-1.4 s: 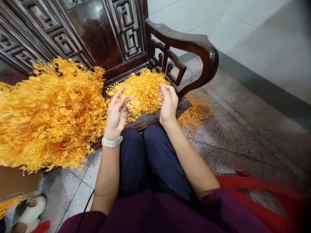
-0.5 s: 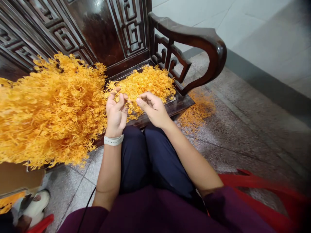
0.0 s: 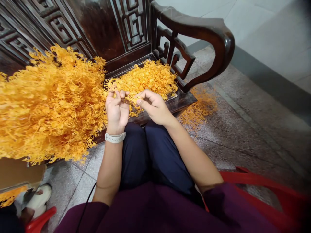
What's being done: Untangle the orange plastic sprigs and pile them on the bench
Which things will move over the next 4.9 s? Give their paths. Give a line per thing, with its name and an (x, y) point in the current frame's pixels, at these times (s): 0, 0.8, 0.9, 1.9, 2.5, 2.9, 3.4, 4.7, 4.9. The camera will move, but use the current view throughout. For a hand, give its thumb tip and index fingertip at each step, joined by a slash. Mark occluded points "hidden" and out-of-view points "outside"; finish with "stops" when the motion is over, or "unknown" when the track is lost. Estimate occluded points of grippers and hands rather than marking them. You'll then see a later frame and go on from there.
orange plastic sprig: (126, 97) (122, 99) (123, 98) (122, 95) (122, 92) (140, 87) (127, 99) (124, 101) (122, 101)
left hand: (123, 92)/(115, 93) (116, 89)/(116, 93) (120, 89)/(119, 92) (117, 88)/(117, 89) (132, 90)/(118, 91) (141, 79)/(136, 84) (130, 90)/(124, 95) (138, 109)/(132, 93) (133, 102)/(132, 99)
right hand: (136, 100)/(141, 104) (140, 95)/(142, 91) (135, 100)/(135, 99) (147, 92)/(150, 86) (135, 104)/(137, 95) (140, 93)/(146, 88) (137, 103)/(140, 106) (132, 101)/(135, 99) (133, 99)/(137, 101)

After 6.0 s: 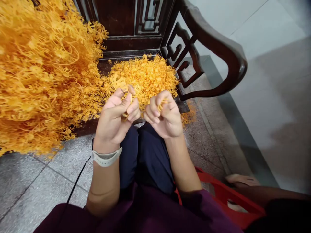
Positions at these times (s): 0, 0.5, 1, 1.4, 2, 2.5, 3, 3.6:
orange plastic sprig: (129, 97) (140, 92) (146, 94) (141, 98) (140, 97) (125, 96) (137, 92) (141, 93)
left hand: (139, 94)/(133, 93) (145, 100)/(143, 102) (160, 105)/(151, 110) (153, 104)/(147, 109) (142, 101)/(131, 110) (121, 85)/(127, 90) (145, 94)/(152, 94) (149, 94)/(150, 99)
right hand: (162, 102)/(158, 104) (153, 96)/(151, 86) (160, 101)/(160, 101) (160, 107)/(159, 107) (168, 109)/(163, 109) (145, 95)/(150, 86) (145, 103)/(143, 106) (152, 102)/(149, 104)

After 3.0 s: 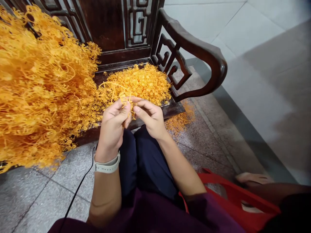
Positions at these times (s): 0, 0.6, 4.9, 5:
orange plastic sprig: (125, 100) (128, 101) (155, 108) (141, 105)
left hand: (132, 102)/(139, 101) (135, 101)/(137, 105) (154, 116)/(167, 110) (144, 109)/(151, 108)

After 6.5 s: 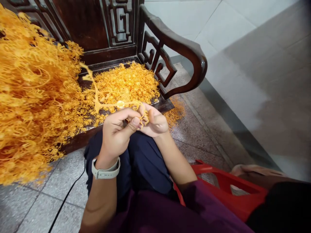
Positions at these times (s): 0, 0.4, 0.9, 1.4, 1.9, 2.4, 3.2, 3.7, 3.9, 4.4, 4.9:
orange plastic sprig: (121, 106) (125, 108) (79, 102) (109, 117) (124, 119) (127, 124) (132, 133) (147, 121) (150, 116) (152, 133) (109, 127)
left hand: (145, 120)/(145, 123) (140, 120)/(136, 126) (89, 102)/(87, 119) (100, 94)/(100, 123) (120, 100)/(117, 121) (138, 108)/(119, 115) (142, 121)/(122, 120) (135, 109)/(137, 107) (139, 113)/(137, 115) (145, 123)/(138, 132) (108, 98)/(114, 102)
right hand: (150, 110)/(143, 119) (157, 111)/(149, 119) (130, 104)/(128, 102) (136, 102)/(129, 103) (133, 107)/(129, 109) (140, 105)/(138, 107) (149, 115)/(148, 118) (149, 107)/(147, 108) (148, 99)/(149, 103) (146, 100)/(153, 102) (131, 99)/(133, 88)

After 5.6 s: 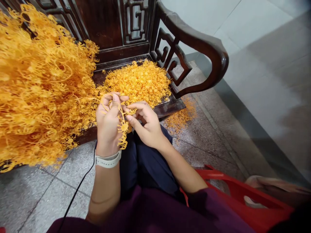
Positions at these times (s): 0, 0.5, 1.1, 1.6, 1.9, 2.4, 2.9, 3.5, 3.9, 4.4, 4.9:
orange plastic sprig: (121, 120) (140, 115) (142, 118) (141, 119) (141, 120) (142, 126) (139, 132) (120, 119) (113, 119) (118, 103) (112, 102)
left hand: (120, 90)/(118, 96) (144, 106)/(133, 93) (149, 108)/(144, 97) (147, 108)/(141, 99) (142, 107)/(140, 97) (144, 114)/(148, 107) (141, 119)/(137, 116) (105, 98)/(104, 97) (102, 97)/(103, 96) (131, 97)/(123, 103) (121, 94)/(119, 97)
right hand: (129, 117)/(128, 108) (146, 101)/(148, 98) (153, 93)/(149, 108) (154, 92)/(153, 111) (161, 88)/(159, 108) (156, 94)/(160, 112) (167, 92)/(164, 111) (166, 87)/(163, 99) (154, 22)/(148, 54) (132, 38)/(131, 67) (123, 58)/(122, 62)

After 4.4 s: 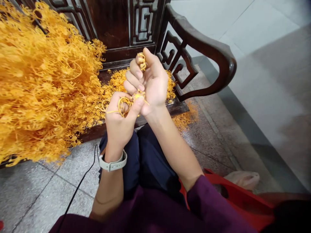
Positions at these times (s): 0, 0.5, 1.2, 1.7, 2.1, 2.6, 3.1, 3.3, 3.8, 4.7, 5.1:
orange plastic sprig: (129, 104) (123, 102) (116, 98) (121, 102) (127, 105) (120, 105) (109, 111) (112, 106) (126, 107) (123, 114) (98, 114)
left hand: (142, 98)/(133, 104) (132, 94)/(129, 97) (121, 92)/(119, 96) (124, 92)/(124, 103) (130, 96)/(133, 114) (117, 96)/(125, 117) (88, 88)/(108, 108) (116, 95)/(122, 103) (132, 98)/(134, 111) (109, 87)/(120, 102) (70, 96)/(87, 101)
right hand: (147, 40)/(144, 68) (133, 59)/(131, 62) (128, 93)/(128, 99) (135, 90)/(132, 99) (139, 98)/(139, 109) (132, 99)/(136, 111) (160, 96)/(159, 115) (167, 78)/(161, 99) (146, 94)/(137, 102) (125, 90)/(120, 95) (173, 84)/(165, 88)

